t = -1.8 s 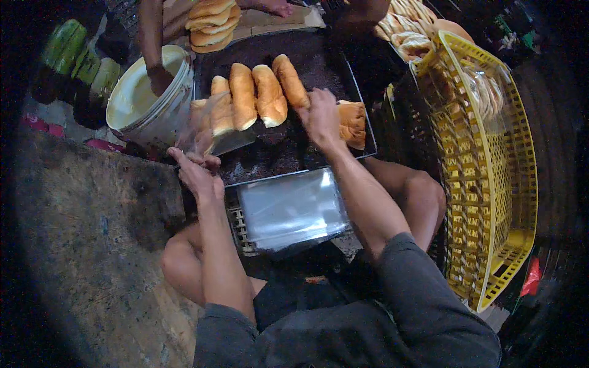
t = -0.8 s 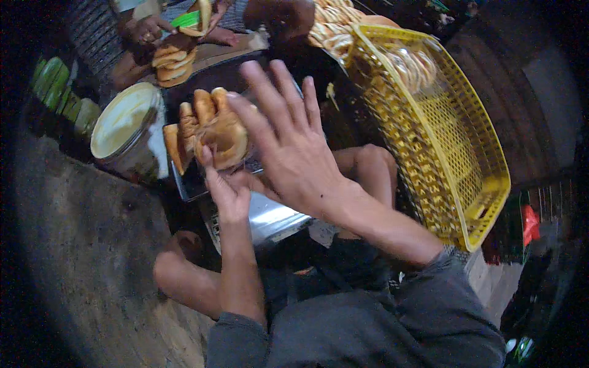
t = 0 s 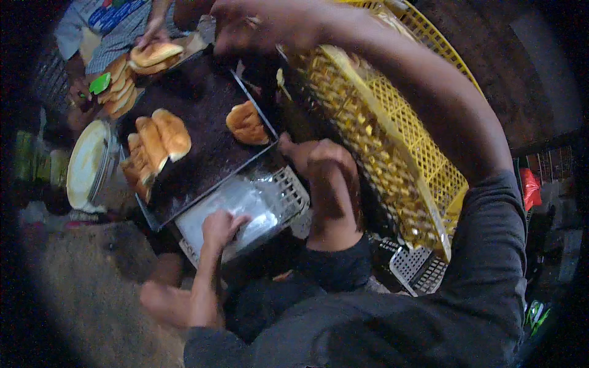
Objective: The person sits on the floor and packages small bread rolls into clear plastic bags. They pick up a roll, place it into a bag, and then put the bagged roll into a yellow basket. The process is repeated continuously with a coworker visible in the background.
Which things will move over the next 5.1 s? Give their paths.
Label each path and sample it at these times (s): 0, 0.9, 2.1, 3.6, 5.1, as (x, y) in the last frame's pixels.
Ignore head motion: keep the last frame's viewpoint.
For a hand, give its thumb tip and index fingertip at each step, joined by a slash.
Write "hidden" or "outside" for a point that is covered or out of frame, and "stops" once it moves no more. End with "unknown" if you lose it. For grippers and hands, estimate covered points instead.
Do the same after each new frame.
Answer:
filled bread roll: hidden (187, 130) (216, 114) (369, 29) hidden
filled bread roll: hidden hidden hidden (162, 140) (204, 145)
clear plastic bag: hidden (240, 162) (136, 177) (369, 31) hidden
left hand: (249, 218)/(231, 228) (203, 177)/(229, 169) (126, 201)/(140, 187) (244, 213)/(239, 227) (132, 194)/(143, 176)
right hand: (233, 40)/(235, 11) (269, 147)/(266, 152) (234, 105)/(243, 85) (273, 106)/(284, 66) (232, 105)/(239, 89)

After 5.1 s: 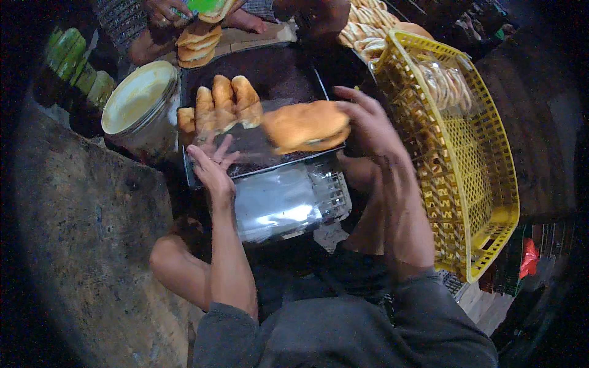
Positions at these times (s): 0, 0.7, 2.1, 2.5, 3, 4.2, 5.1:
filled bread roll: (306, 126) (283, 135) (452, 139) (452, 139) (452, 139) (452, 139) hidden
filled bread roll: hidden hidden (273, 99) (273, 99) (273, 99) (240, 115) (440, 138)
clear plastic bag: (237, 136) (270, 133) (452, 139) (452, 139) (452, 139) (452, 139) hidden
clear plastic bag: hidden hidden (319, 135) (316, 138) (275, 131) (239, 122) (446, 139)
left hand: (191, 144)/(203, 134) (252, 151)/(261, 134) (281, 143)/(286, 140) (287, 137)/(291, 139) (232, 124)/(238, 130) (213, 141)/(233, 126) (288, 211)/(264, 211)
right hand: (338, 103)/(337, 93) (305, 145)/(298, 103) (345, 147)/(341, 151) (346, 149)/(341, 149) (316, 128)/(317, 137) (273, 158)/(276, 122) (450, 146)/(443, 139)

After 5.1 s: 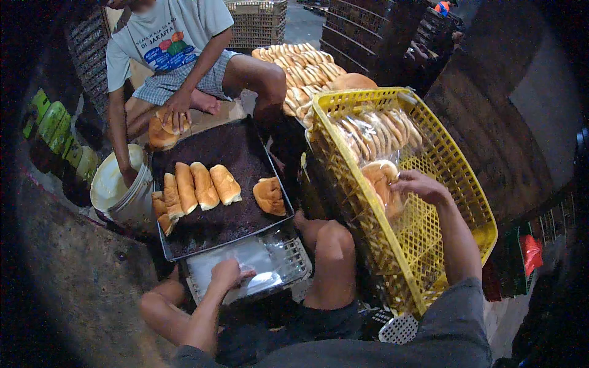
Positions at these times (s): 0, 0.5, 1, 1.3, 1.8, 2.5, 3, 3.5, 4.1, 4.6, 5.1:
filled bread roll: (225, 184) (225, 184) (225, 184) (225, 184) (225, 184) (255, 199) (199, 211) (358, 140) (400, 178) hidden hidden
clear plastic bag: hidden hidden hidden (246, 268) (221, 223) (191, 208) (192, 217) (356, 142) (402, 183) hidden hidden
pack of plastic bags with yellow logo: hidden hidden hidden hidden hidden hidden hidden hidden (359, 53) (277, 155) (241, 273)
left hand: (254, 275)/(234, 277) (246, 271)/(229, 280) (251, 274)/(237, 266) (254, 275)/(243, 272) (199, 220)/(210, 224) (153, 214)/(165, 210) (173, 224)/(192, 209) (247, 212)/(217, 188) (195, 223)/(188, 218) (203, 218)/(223, 205) (210, 278)/(197, 266)
right hand: (394, 189)/(388, 183) (384, 184)/(400, 163) (291, 192)/(294, 170) (267, 245)/(273, 223) (249, 222)/(252, 227) (273, 185)/(271, 172) (220, 232)/(220, 208) (355, 159)/(367, 127) (388, 18)/(363, 28) (326, 112)/(323, 100) (274, 281)/(280, 269)

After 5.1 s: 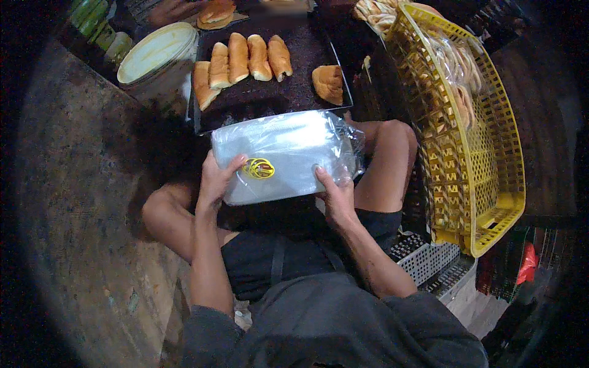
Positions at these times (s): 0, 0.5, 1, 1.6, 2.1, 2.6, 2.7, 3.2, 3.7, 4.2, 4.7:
filled bread roll: hidden hidden hidden (294, 56) (294, 56) (294, 56) (294, 56) (294, 56) (294, 56) (294, 56) (310, 58)
pack of plastic bags with yellow logo: (281, 156) (274, 151) (269, 156) (271, 158) (269, 158) (265, 154) (270, 153) (267, 178) hidden hidden hidden
thin stack of clear bags with round label: hidden hidden hidden hidden hidden (349, 115) (354, 79) (266, 147) (277, 152) stops
clear plastic bag with round label: hidden hidden hidden hidden hidden hidden hidden hidden (279, 126) (272, 70) (223, 83)
left hand: (243, 156)/(229, 145) (230, 153)/(201, 149) (219, 157)/(214, 162) (216, 161)/(215, 164) (233, 160)/(217, 162) (242, 160)/(213, 159) (231, 154)/(208, 159) (266, 147)/(250, 151) (291, 139)/(274, 160) (227, 63)/(232, 69) (174, 99)/(190, 95)
right hand: (319, 169)/(323, 161) (331, 133)/(332, 131) (307, 148)/(313, 141) (309, 145)/(313, 139) (310, 142)/(316, 135) (368, 91)/(368, 83) (353, 68)/(350, 56) (312, 163)/(302, 159) (308, 131)/(310, 124) (304, 71)/(307, 71) (333, 54)/(334, 45)

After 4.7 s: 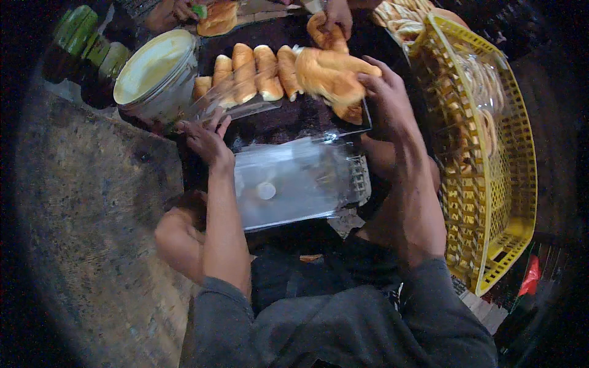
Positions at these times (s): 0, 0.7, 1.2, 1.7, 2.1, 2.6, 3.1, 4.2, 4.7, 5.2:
filled bread roll: (335, 75) (349, 94) (372, 111) (381, 103) (375, 125) (419, 109) (364, 114) (271, 80) (524, 104) hidden
clear plastic bag with round label: (235, 99) (247, 79) (225, 89) (263, 103) (257, 99) (245, 105) (255, 113) (269, 86) (523, 101) hidden
left hand: (179, 121)/(198, 111) (191, 114)/(220, 95) (185, 99)/(201, 103) (203, 100)/(232, 96) (193, 93)/(227, 83) (186, 101)/(210, 120) (201, 114)/(224, 126) (221, 105)/(256, 79) (316, 184)/(291, 187) (318, 130)/(298, 148)
right hand: (362, 75)/(363, 61) (408, 85)/(388, 58) (422, 99)/(406, 67) (436, 94)/(411, 69) (426, 108)/(403, 81) (476, 98)/(452, 68) (416, 107)/(400, 75) (315, 130)/(327, 98) (517, 111)/(527, 96) (331, 107)/(334, 79)

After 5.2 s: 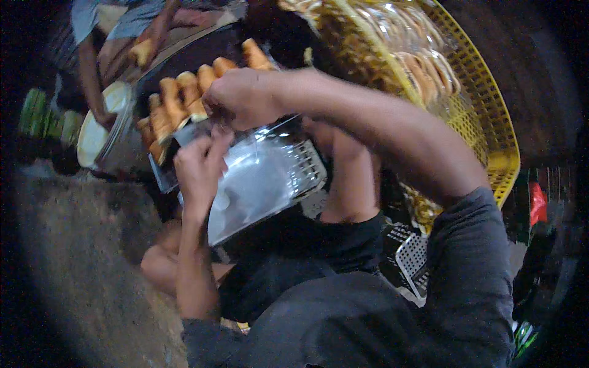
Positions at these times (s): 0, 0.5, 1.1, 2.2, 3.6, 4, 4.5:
filled bread roll: (225, 67) (225, 67) (272, 84) (459, 32) hidden hidden hidden
clear plastic bag with round label: (216, 138) (194, 114) (170, 125) (457, 31) hidden hidden hidden
clear plastic bag with round label: hidden hidden hidden hidden (228, 149) (213, 110) (166, 132)
left hand: (230, 140)/(225, 162) (154, 132)/(161, 132) (135, 151)/(141, 140) (263, 193)/(244, 197) (212, 179)/(193, 189) (165, 104)/(173, 101) (132, 155)/(137, 148)
right hand: (221, 118)/(222, 90) (228, 102)/(238, 90) (305, 57)/(290, 51) (461, 40)/(464, 25) (254, 82)/(253, 84) (253, 95)/(251, 100) (251, 72)/(260, 61)

